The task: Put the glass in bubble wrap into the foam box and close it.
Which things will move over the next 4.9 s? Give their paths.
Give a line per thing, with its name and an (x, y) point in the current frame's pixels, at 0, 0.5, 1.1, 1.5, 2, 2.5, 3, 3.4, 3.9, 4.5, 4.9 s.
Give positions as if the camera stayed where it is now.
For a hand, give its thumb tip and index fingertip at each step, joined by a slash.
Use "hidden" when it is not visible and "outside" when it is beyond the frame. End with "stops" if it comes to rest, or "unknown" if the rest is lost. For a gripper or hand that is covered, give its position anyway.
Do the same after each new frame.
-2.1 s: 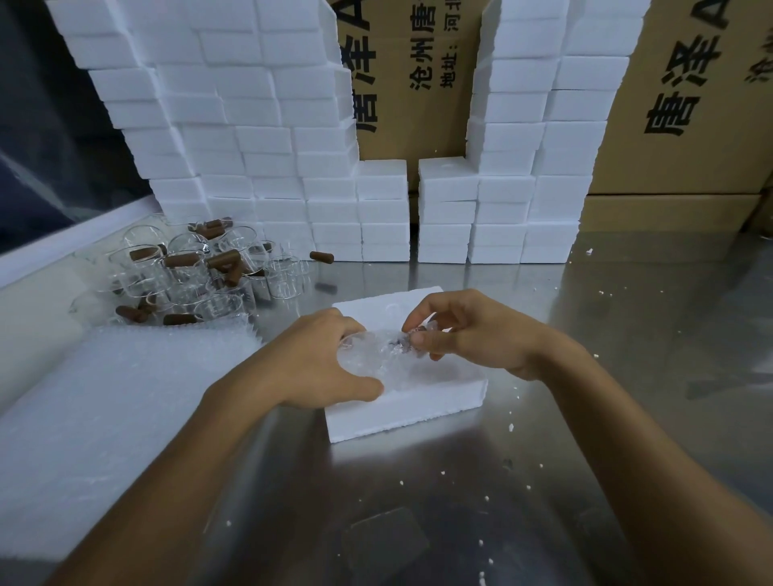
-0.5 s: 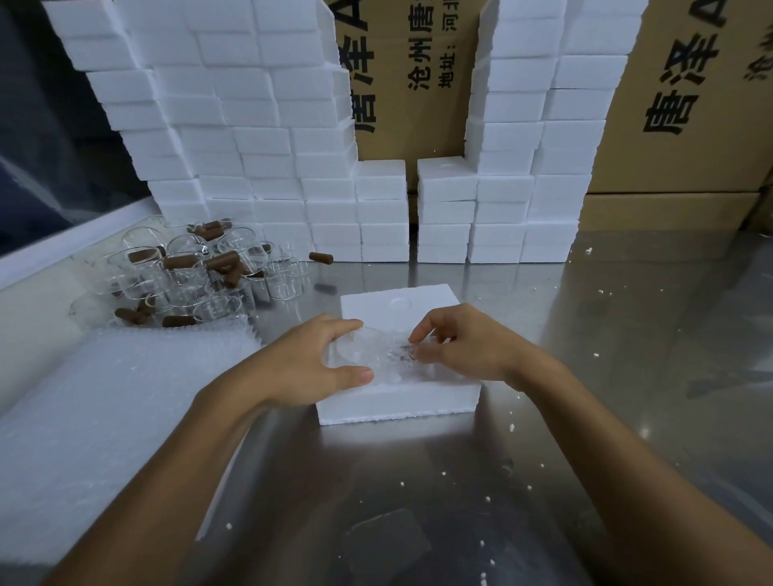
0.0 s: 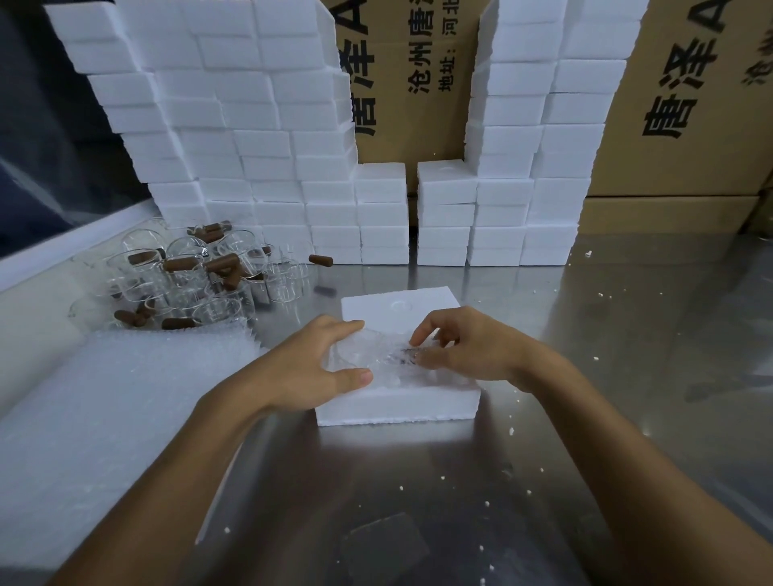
white foam box base: (397, 391) (397, 391) (397, 391) (397, 391) (397, 391) (397, 391) (396, 411) (396, 411) (394, 410) (393, 404) (382, 378)
white foam box lid: (397, 309) (397, 309) (389, 317) (396, 339) (401, 343) (400, 344) (395, 349) (394, 348) (393, 348) (396, 344) (386, 327)
left hand: (371, 372)/(364, 317) (376, 330)/(352, 297) (325, 267)/(312, 265) (340, 295)/(340, 295) (346, 316)/(341, 300) (352, 338)/(356, 309) (338, 335)/(342, 314) (340, 338)/(340, 317) (339, 334)/(339, 312) (320, 311)/(326, 320) (363, 314)/(327, 317)
right hand: (410, 355)/(410, 347) (432, 311)/(450, 293) (442, 275)/(442, 292) (434, 301)/(443, 310) (435, 302)/(439, 303) (450, 306)/(433, 296) (430, 346)/(459, 291) (433, 338)/(454, 290) (427, 359)/(438, 315) (424, 405)/(440, 322) (403, 386)/(442, 314)

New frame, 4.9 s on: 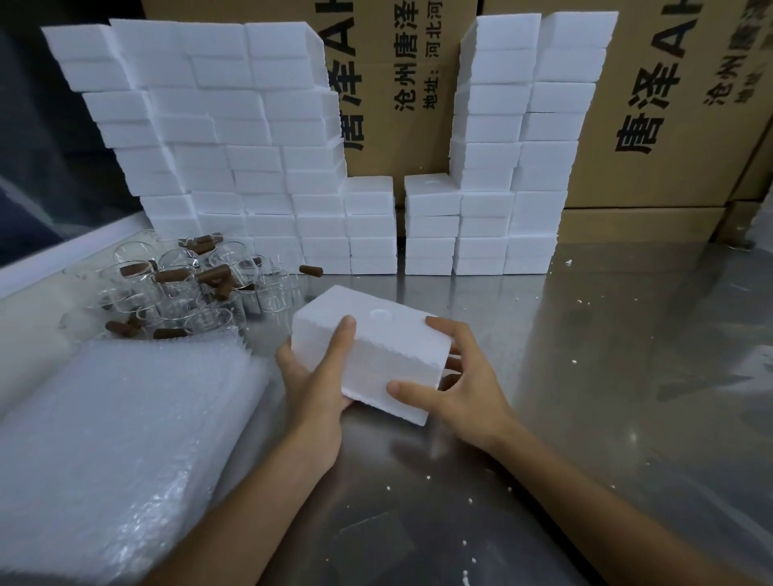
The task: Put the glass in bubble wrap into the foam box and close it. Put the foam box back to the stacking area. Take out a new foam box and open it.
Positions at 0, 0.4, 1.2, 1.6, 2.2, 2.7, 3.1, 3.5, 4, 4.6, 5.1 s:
white foam box base: (368, 382) (362, 389) (421, 189) (416, 183) (432, 179) stops
white foam box lid: (373, 333) (359, 335) (425, 157) (420, 152) (433, 152) stops
white foam box base: (371, 226) (371, 226) (371, 226) (371, 226) (371, 226) (371, 226) (353, 199) (354, 209) (363, 266) (406, 370) (385, 409)
white foam box lid: (370, 196) (370, 196) (370, 196) (370, 196) (370, 196) (370, 196) (365, 186) (366, 193) (376, 229) (399, 315) (398, 332)
left hand: (350, 321)/(316, 325) (328, 312)/(325, 319) (343, 346)/(351, 353) (346, 352)/(355, 359) (353, 358)/(359, 364) (353, 359)/(358, 366) (358, 357)/(359, 366) (360, 356)/(359, 368) (351, 355)/(357, 361) (338, 340)/(303, 312) (344, 332)/(334, 329)
right hand: (390, 390)/(426, 321) (389, 405)/(389, 329) (437, 209)/(435, 152) (438, 191)/(437, 133) (368, 224)/(382, 233) (367, 188)/(380, 212) (364, 170)/(379, 211) (359, 178)/(372, 213) (372, 231)/(365, 266) (465, 313)/(453, 350) (455, 309)/(467, 328)

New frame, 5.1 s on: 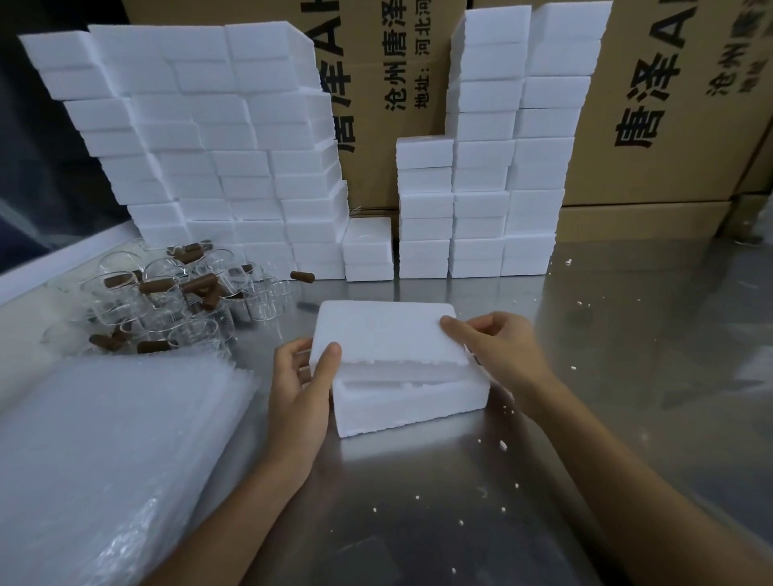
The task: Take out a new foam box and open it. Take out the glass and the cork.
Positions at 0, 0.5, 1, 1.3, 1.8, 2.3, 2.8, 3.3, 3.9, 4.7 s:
white foam box lid: (388, 341) (387, 325) (393, 344) (387, 345) (370, 349) stops
glass cup with wooden handle: (277, 291) (277, 291) (277, 291) (277, 291) (277, 291) (277, 291) (277, 291) (277, 291) (277, 288) (346, 312)
left hand: (330, 343)/(319, 340) (346, 361)/(337, 333) (349, 362)/(332, 390) (338, 353)/(310, 390) (317, 347)/(309, 333) (319, 347)/(314, 341) (352, 367)/(347, 349) (356, 368)/(348, 350) stops
right hand: (446, 316)/(460, 335) (436, 323)/(432, 314) (438, 333)/(453, 354) (434, 342)/(449, 339) (422, 346)/(419, 319) (412, 348)/(417, 324) (420, 349)/(409, 336) (311, 302)/(323, 271) (300, 274)/(307, 270) (381, 303)/(391, 306)

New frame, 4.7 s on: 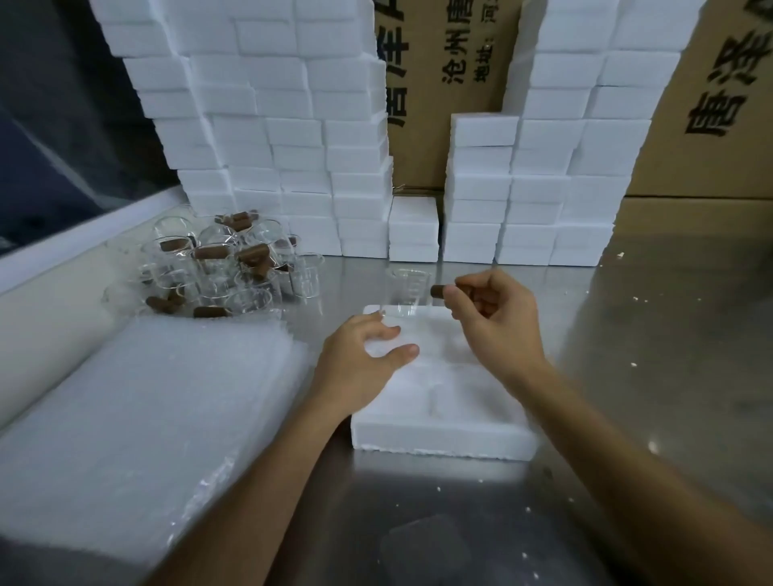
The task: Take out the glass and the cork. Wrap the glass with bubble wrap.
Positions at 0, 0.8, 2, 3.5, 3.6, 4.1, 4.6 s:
glass cup with wooden handle: (409, 291) (434, 313) (466, 305) (490, 285) (491, 284) (490, 268) (467, 244)
clear bubble wrap pouch: hidden (174, 425) (224, 391) (373, 309) (378, 308) (394, 329) (399, 329)
left hand: (417, 346)/(401, 329) (433, 342)/(415, 283) (323, 298)/(311, 302) (380, 323)/(368, 328) (374, 325)/(360, 335) (395, 320)/(405, 335) (401, 330)/(413, 331)
right hand: (446, 285)/(455, 288) (476, 302)/(470, 297) (441, 342)/(464, 297) (457, 320)/(511, 300) (456, 320)/(509, 299) (480, 284)/(509, 282) (504, 217)/(470, 258)

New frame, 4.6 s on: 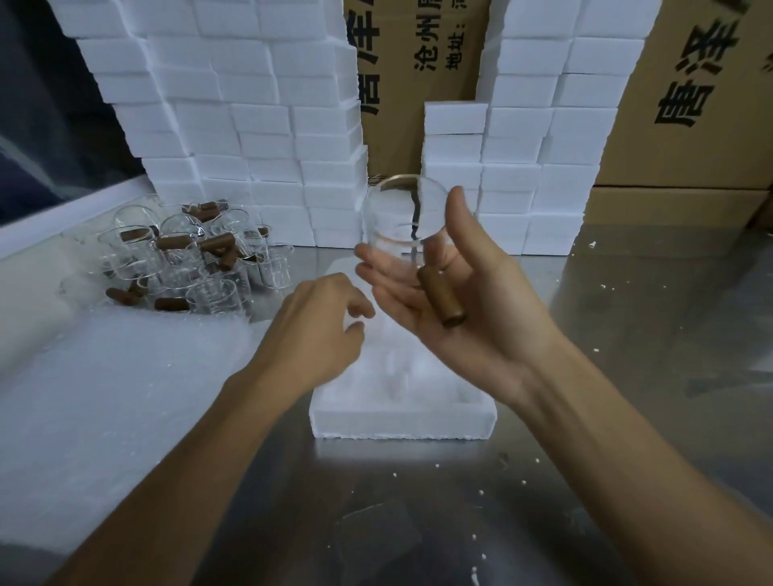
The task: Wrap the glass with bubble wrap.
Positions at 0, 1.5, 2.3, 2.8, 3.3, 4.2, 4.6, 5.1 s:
glass cup with wooden handle: (407, 226) hidden hidden hidden (361, 311) (332, 279) (367, 298) (383, 308)
clear bubble wrap pouch: (356, 317) (389, 279) (448, 315) (410, 340) (408, 340) (395, 279) (419, 257) (424, 255)
left hand: (362, 318)/(373, 318) (431, 366)/(472, 275) (465, 335)/(477, 329) (353, 270)/(366, 274) (355, 284)/(361, 275) (331, 266)/(329, 253) (378, 282)/(375, 264) (400, 279)/(399, 276)
right hand: (447, 198)/(417, 242) (427, 288)/(415, 272) (480, 392)/(446, 399) unknown

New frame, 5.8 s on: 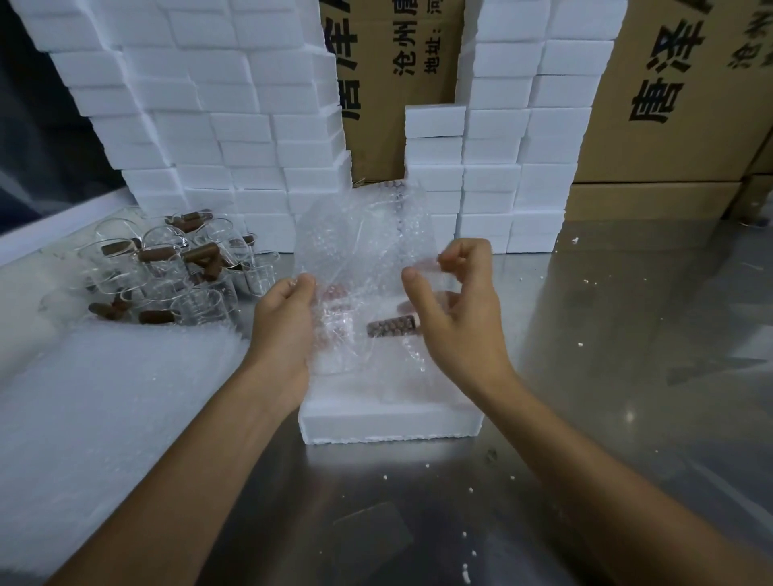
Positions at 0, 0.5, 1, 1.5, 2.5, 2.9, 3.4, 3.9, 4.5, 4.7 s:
glass cup with wooden handle: (338, 333) (342, 337) (357, 337) (358, 343) (395, 331) (387, 328) (362, 310) (360, 313) (363, 318) (353, 308)
clear bubble wrap pouch: (368, 275) (348, 306) (352, 309) (355, 306) (407, 313) (399, 310) (388, 286) (363, 310) (363, 316) (362, 308)
left hand: (311, 273)/(329, 279) (316, 267)/(336, 270) (323, 258)/(354, 264) (309, 261)/(353, 252) (442, 380)/(409, 323) (427, 364)/(406, 334) (394, 314)/(373, 311) (412, 327)/(364, 282) (417, 342)/(383, 292) (380, 292)/(353, 287)
right hand: (405, 270)/(436, 257) (382, 291)/(416, 342) (388, 288)/(402, 324) (389, 279)/(400, 319) (443, 251)/(452, 302) (431, 245)/(434, 294) (418, 269)/(434, 251) (370, 290)/(365, 324) (357, 307)/(362, 330) (335, 360)/(354, 279)

